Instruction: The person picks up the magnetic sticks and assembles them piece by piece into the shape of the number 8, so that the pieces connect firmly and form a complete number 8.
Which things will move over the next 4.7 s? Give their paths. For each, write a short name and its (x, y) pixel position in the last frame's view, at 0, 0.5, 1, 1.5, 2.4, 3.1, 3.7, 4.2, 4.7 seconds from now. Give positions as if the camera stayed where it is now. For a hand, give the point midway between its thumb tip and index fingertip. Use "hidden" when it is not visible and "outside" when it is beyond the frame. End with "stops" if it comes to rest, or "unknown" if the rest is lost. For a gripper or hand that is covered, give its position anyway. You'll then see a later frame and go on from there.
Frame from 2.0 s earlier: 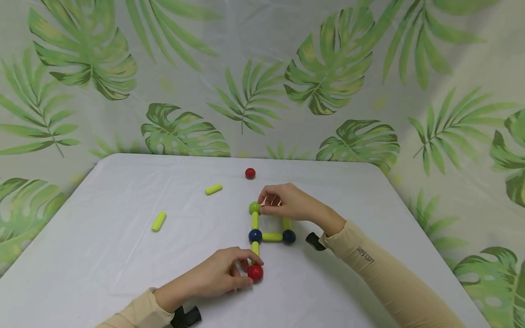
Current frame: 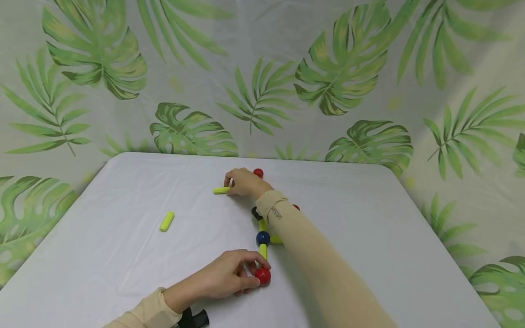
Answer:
yellow-green magnetic stick: (222, 190) (232, 186) (253, 190) (277, 211) (290, 264) (285, 270) stops
right hand: (231, 191) (241, 187) (262, 192) (287, 213) (302, 264) (297, 271) (297, 272) (298, 251) (286, 210)

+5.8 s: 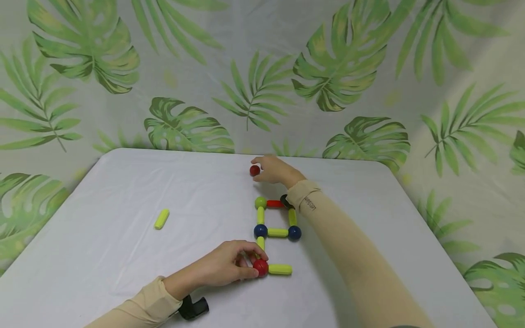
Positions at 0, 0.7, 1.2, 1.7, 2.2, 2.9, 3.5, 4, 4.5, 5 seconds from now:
red magnetic ball: (255, 170) (254, 173) (258, 176) (259, 176) (260, 179) (283, 182) (298, 205) (306, 229) (308, 249) (306, 262)
right hand: (256, 171) (256, 172) (261, 177) (263, 178) (264, 181) (287, 185) (301, 208) (310, 231) (312, 251) (311, 263)

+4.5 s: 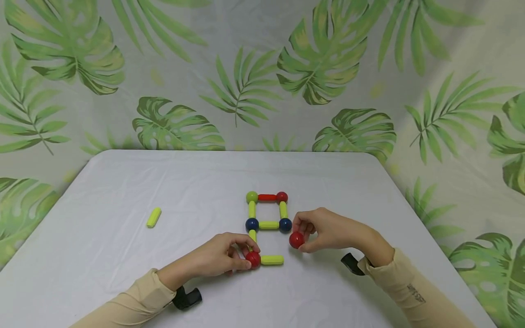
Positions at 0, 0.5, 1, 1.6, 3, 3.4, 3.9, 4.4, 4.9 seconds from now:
red magnetic ball: (297, 240) (297, 252) (296, 256) (294, 255) (296, 259) stops
right hand: (301, 242) (301, 253) (299, 257) (297, 258) (297, 259) (299, 250) (300, 222) (298, 221) (294, 221)

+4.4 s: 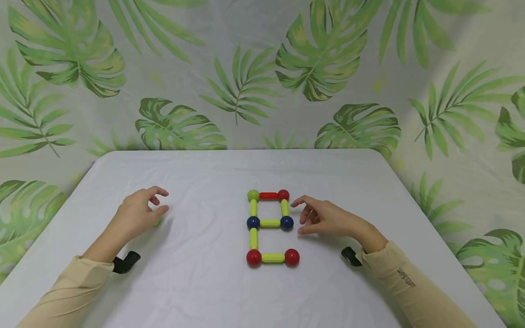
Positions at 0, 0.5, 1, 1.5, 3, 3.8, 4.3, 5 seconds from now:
yellow-green magnetic stick: (157, 220) (157, 220) (159, 216) (167, 216) (244, 222) (271, 230) (277, 231) (278, 233)
magnetic stick-and-ball frame: (268, 221) (268, 221) (268, 222) (268, 221) (257, 219) stops
left hand: (175, 202) (168, 211) (167, 214) (174, 212) (248, 219) (273, 230) (279, 233) (281, 234)
right hand: (299, 219) (295, 219) (293, 219) (293, 220) (281, 218) stops

